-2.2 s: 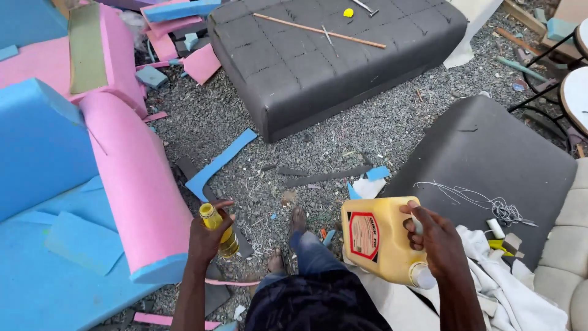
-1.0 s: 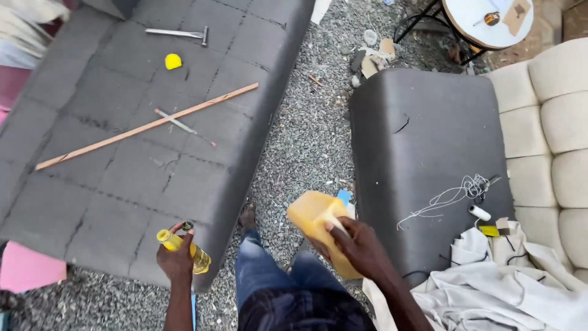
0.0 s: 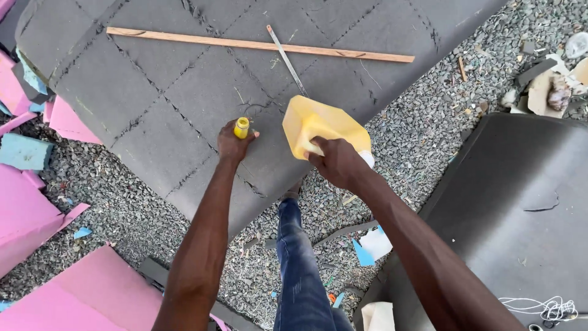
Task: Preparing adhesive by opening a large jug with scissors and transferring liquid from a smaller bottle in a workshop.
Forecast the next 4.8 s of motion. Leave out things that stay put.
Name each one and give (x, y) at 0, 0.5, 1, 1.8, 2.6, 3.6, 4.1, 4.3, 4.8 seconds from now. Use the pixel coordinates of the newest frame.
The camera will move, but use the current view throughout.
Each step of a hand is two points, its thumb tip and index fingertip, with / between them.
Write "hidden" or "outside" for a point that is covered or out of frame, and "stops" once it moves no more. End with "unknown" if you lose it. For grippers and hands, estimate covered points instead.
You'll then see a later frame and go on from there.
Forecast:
large yellow plastic jug: (323, 131) (322, 123) (324, 124) (318, 121) (285, 108) (286, 99) stops
small yellow bottle: (240, 131) (226, 151) (212, 129) (258, 77) (231, 60) stops
small black bottle cap: (258, 137) (248, 139) (239, 140) hidden (231, 136) stops
black-handled scissors: (557, 313) (557, 313) (557, 313) (557, 313) (557, 313) (538, 296) outside outside outside
white jug cap: (367, 159) (357, 146) (354, 144) (349, 143) (341, 144) hidden hidden hidden (342, 136)
tangled white string: (542, 307) (542, 307) (542, 307) (542, 307) (542, 307) (542, 307) (561, 311) (548, 292) (548, 292)
left hand: (261, 133)/(244, 124) (248, 154)/(232, 140) (230, 131)/(222, 119) (264, 105)/(235, 78) (323, 160)/(329, 131) unknown
right hand: (312, 153)/(312, 144) (309, 142)/(305, 133) (305, 139)/(301, 130) (297, 136)/(298, 125) (464, 320)/(460, 315) (542, 303)/(545, 301) outside outside outside

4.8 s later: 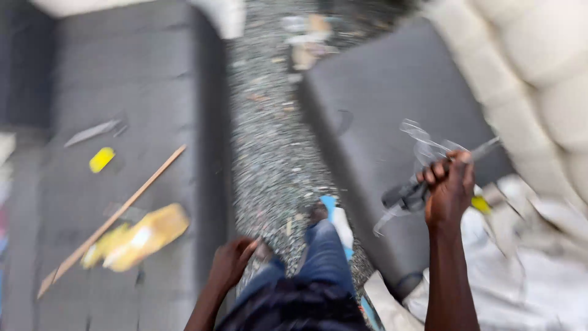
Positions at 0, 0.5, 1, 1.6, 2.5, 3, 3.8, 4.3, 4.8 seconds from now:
large yellow plastic jug: (149, 236) (149, 236) (176, 229) (174, 239) (178, 226) (174, 228) (177, 236) (182, 238) (183, 236)
black-handled scissors: (427, 182) (202, 289) (159, 245) (141, 232) (128, 250) (145, 224) (129, 210) (126, 220) (120, 228)
white jug cap: (141, 237) (141, 237) (151, 233) (140, 234) (146, 216) (139, 219) (147, 229) (154, 242) (154, 242)
left hand: (257, 240)/(254, 242) (131, 303)/(138, 302) (146, 256)/(130, 231) (132, 249)/(125, 228) (138, 238)/(132, 215) (130, 239)/(124, 216) (138, 244)/(130, 224) (145, 253)/(135, 236) (138, 246)/(135, 236)
right hand: (467, 153)/(449, 155) (170, 241)/(186, 256) (139, 234)/(149, 244) (135, 228)/(136, 236) (134, 218)/(135, 232) (144, 221)/(152, 228) (136, 202)/(143, 209) (125, 225)/(134, 226) (124, 238)/(133, 237)

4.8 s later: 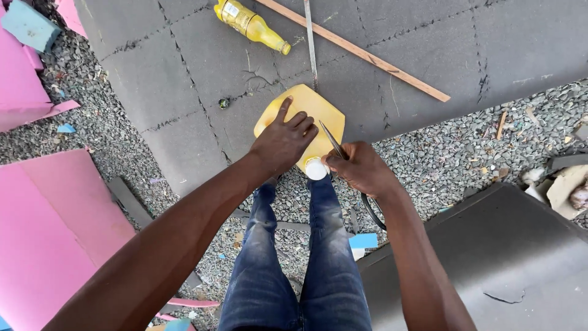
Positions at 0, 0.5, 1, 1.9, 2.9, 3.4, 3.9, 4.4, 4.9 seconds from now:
large yellow plastic jug: (301, 129) (300, 128) (299, 128) (306, 127) (313, 127) (317, 125) (297, 135) (235, 144) (230, 138)
black-handled scissors: (354, 175) (364, 185) (368, 182) (341, 227) (437, 224) (464, 70) (459, 69) stops
white jug cap: (316, 169) (320, 167) (323, 165) (331, 155) (320, 156) (319, 155) (316, 174) (255, 134) (231, 131)
left hand: (301, 143)/(313, 131) (302, 145)/(314, 131) (304, 142)/(315, 130) (299, 137)/(325, 115) (296, 154)/(319, 122) (296, 153)/(321, 122) (291, 167)/(287, 148) (254, 160)/(231, 161) (247, 159)/(217, 122)
right hand: (326, 158)/(330, 170) (325, 164)/(330, 160) (326, 161)/(335, 170) (319, 204)/(314, 217) (430, 217)/(432, 224) (435, 85)/(451, 59) (350, 196)/(345, 193) (311, 166)/(309, 164) (208, 142)/(223, 122)

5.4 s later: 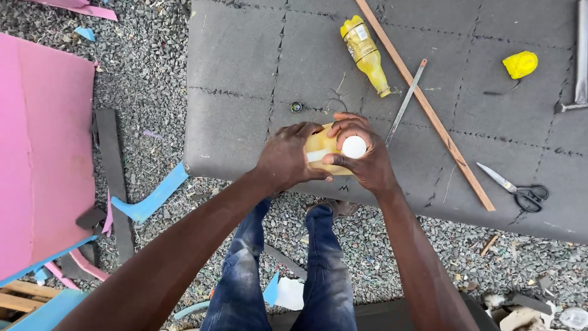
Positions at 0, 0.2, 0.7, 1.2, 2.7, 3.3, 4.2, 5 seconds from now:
large yellow plastic jug: (323, 151) (326, 152) (332, 153) (327, 155) (303, 178) (302, 178) (309, 150) (319, 159)
white jug cap: (354, 147) (356, 150) (363, 147) (365, 155) (369, 201) (379, 205) (337, 149) (351, 150)
left hand: (329, 179)/(322, 132) (330, 178)/(323, 132) (335, 180)/(327, 134) (340, 184)/(329, 140) (332, 197)/(327, 178) (331, 202)/(327, 182) (326, 178)/(315, 132) (331, 180)/(317, 142)
right hand: (320, 160)/(336, 150) (322, 164)/(337, 152) (333, 170)/(346, 154) (378, 163)/(379, 151) (361, 212)/(379, 212) (371, 206)/(383, 216) (305, 159)/(328, 140) (325, 171)/(338, 159)

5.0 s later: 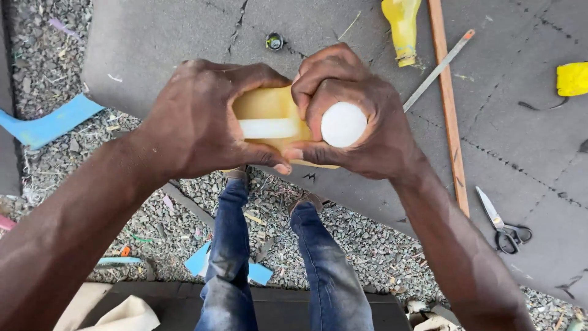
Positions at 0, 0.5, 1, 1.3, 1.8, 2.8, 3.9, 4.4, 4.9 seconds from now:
large yellow plastic jug: (280, 124) (303, 123) (282, 132) (260, 131) (260, 137) (275, 140) (274, 137) stops
white jug cap: (344, 124) (354, 126) (376, 146) (367, 150) (371, 171) (374, 183) (376, 171) (378, 173) (366, 169)
left hand: (291, 167)/(285, 92) (305, 173)/(297, 84) (314, 181)/(313, 109) (302, 184)/(299, 115) (299, 203)/(303, 133) (311, 206)/(315, 141) (311, 198)/(315, 127) (307, 196)/(311, 123) (300, 197)/(305, 124)
right hand: (283, 153)/(314, 136) (332, 158)/(355, 106) (346, 176)/(391, 181) (354, 183)/(375, 185) (334, 192)/(359, 209) (346, 220)/(385, 225) (344, 188)/(369, 213) (343, 193)/(391, 174) (351, 200)/(366, 164)

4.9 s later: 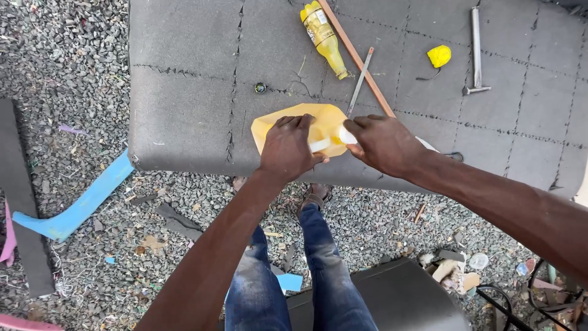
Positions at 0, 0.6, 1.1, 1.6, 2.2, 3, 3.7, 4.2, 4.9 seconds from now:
large yellow plastic jug: (300, 131) (310, 127) (323, 131) (325, 133) (317, 132) stops
black-handled scissors: (441, 154) (441, 154) (453, 155) (448, 156) (432, 161) (397, 149) (391, 142) (388, 139) (384, 137)
white jug cap: (348, 134) (377, 128) (364, 117) stops
left hand: (322, 158)/(312, 121) (325, 155)/(310, 116) (327, 149)/(312, 113) (333, 148)/(311, 112) (335, 147)/(314, 105) (344, 150)/(316, 106) stops
right hand: (348, 144)/(348, 128) (376, 137)/(384, 122) (426, 146)/(430, 143) (426, 152)/(431, 145) (424, 159)/(418, 163) (382, 138)/(379, 156) (380, 132)/(373, 136) (379, 131)/(372, 134) (376, 130)/(372, 131)

